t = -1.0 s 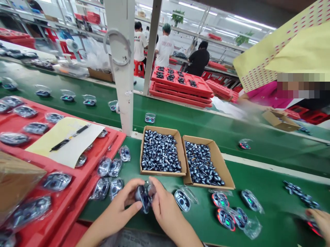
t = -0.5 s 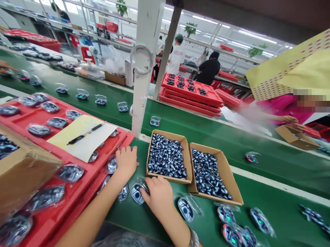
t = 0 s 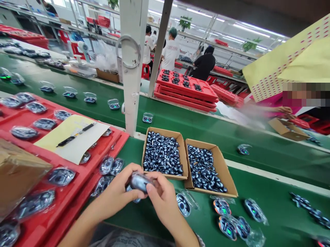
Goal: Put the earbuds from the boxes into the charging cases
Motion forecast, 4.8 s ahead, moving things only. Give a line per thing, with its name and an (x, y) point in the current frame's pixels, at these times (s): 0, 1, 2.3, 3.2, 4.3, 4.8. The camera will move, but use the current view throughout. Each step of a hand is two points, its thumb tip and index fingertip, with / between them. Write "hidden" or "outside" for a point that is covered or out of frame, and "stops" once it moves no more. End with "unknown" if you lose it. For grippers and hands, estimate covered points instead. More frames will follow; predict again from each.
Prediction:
dark blue charging case with clear lid: (141, 183) outside (203, 223) stops
dark blue charging case with clear lid: (107, 165) (107, 165) (147, 198) (164, 244) (172, 223) (175, 226)
dark blue charging case with clear lid: (117, 167) (117, 167) (117, 167) (117, 167) (118, 166) (132, 199)
left hand: (142, 190)/(144, 175) outside/(177, 232) (149, 204)/(150, 183) outside/(162, 233) (119, 168)/(120, 158) (134, 206)/(135, 182)
right hand: (147, 183)/(144, 179) (189, 228)/(183, 214) (156, 200)/(150, 192) (175, 237)/(169, 223) (179, 221)/(180, 205) (142, 213)/(140, 192)

